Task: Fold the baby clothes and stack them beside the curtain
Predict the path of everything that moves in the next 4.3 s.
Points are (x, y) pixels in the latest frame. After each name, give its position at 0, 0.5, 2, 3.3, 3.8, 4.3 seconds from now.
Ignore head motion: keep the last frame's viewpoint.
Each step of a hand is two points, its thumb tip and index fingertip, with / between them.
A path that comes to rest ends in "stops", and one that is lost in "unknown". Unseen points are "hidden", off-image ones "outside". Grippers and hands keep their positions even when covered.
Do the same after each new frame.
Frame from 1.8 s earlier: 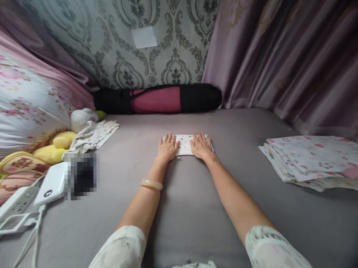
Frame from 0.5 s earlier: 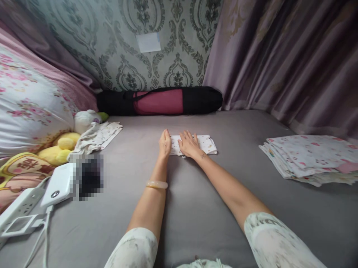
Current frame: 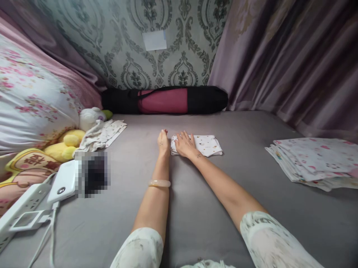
left hand: (162, 131)/(168, 130) (158, 137)/(158, 136) (167, 135)/(169, 134) (174, 141)/(171, 145) unknown
right hand: (177, 141)/(178, 135) (170, 142)/(171, 136) (197, 142)/(197, 136) (221, 142)/(220, 145) (211, 144)/(213, 142) (219, 143)/(219, 140)

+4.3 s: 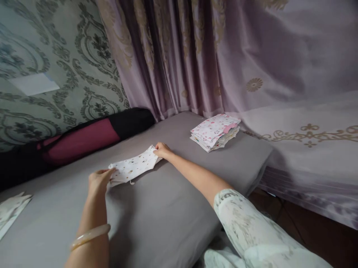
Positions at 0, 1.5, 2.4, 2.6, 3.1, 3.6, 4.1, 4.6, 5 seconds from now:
folded white printed baby garment: (134, 166) (218, 121) (216, 122) (217, 120) (220, 120) (200, 126) stops
right hand: (155, 152)/(155, 150) (233, 105)/(228, 105) (222, 115)/(220, 114) (207, 123)/(207, 123) (202, 128)/(203, 125) (191, 134)/(190, 130) (139, 165)/(140, 168) (131, 174)/(133, 175) (131, 174)/(132, 175)

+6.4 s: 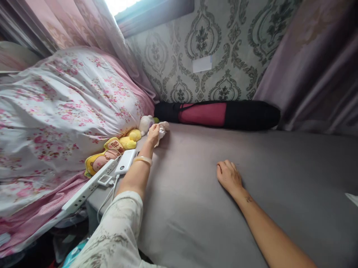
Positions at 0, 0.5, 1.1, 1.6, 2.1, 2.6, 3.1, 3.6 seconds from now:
white long-sleeved baby shirt: (161, 132) (181, 144) (200, 157) (223, 160) (234, 174) (232, 172) (229, 170) (228, 169)
left hand: (161, 123)/(161, 127) (200, 137)/(198, 139) (234, 160)/(232, 164) (224, 156)/(229, 149) (238, 160)/(238, 161) (232, 157)/(231, 156) (210, 155)/(209, 156) (212, 161)/(208, 161)
right hand: (220, 166)/(218, 167) (221, 166)/(217, 167) (233, 163)/(226, 158) (255, 156)/(255, 159) (258, 167)/(253, 168) (243, 160)/(241, 162) (248, 162)/(248, 165) (248, 164)/(249, 166)

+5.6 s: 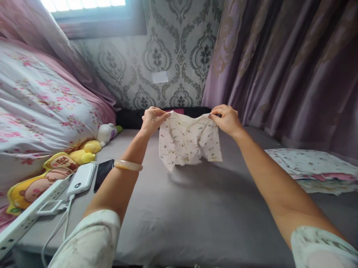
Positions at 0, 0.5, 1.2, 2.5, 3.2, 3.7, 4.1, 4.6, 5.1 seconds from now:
white long-sleeved baby shirt: (188, 139) (190, 136) (187, 174) (184, 162) (183, 162) (185, 160) (182, 158) stops
right hand: (209, 113)/(209, 116) (211, 114)/(210, 117) (203, 145)/(203, 147) (196, 142)/(195, 142) (189, 144)/(192, 139) (225, 156)/(229, 159) (226, 159)/(227, 160) (233, 150)/(232, 149) (237, 153)/(235, 152)

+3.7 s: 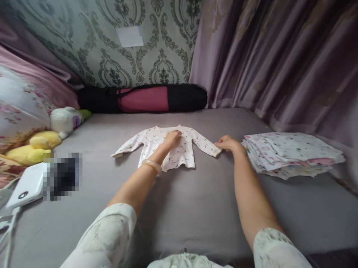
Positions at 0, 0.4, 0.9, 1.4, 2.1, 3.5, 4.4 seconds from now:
left hand: (179, 137)/(182, 135) (188, 134)/(191, 132) (194, 136)/(192, 130) (198, 140)/(193, 131) (195, 140)/(192, 130) (114, 145)/(114, 146) (125, 147)/(122, 145)
right hand: (214, 142)/(217, 145) (214, 145)/(215, 146) (222, 135)/(221, 134) (226, 138)/(223, 137) (197, 136)/(198, 133) (184, 144)/(183, 140) (146, 135)/(146, 131)

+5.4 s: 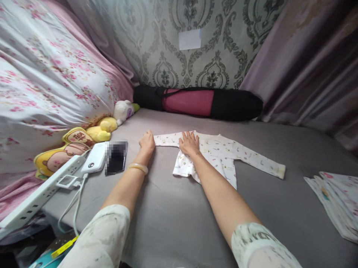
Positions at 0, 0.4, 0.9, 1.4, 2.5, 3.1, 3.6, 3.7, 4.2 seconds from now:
left hand: (149, 137)/(150, 135) (185, 136)/(184, 134) (173, 141)/(170, 135) (162, 138)/(160, 133) (180, 169)/(173, 173) (176, 165)/(177, 158) (178, 159)/(178, 156) (179, 154)/(176, 152) (179, 151)/(178, 147)

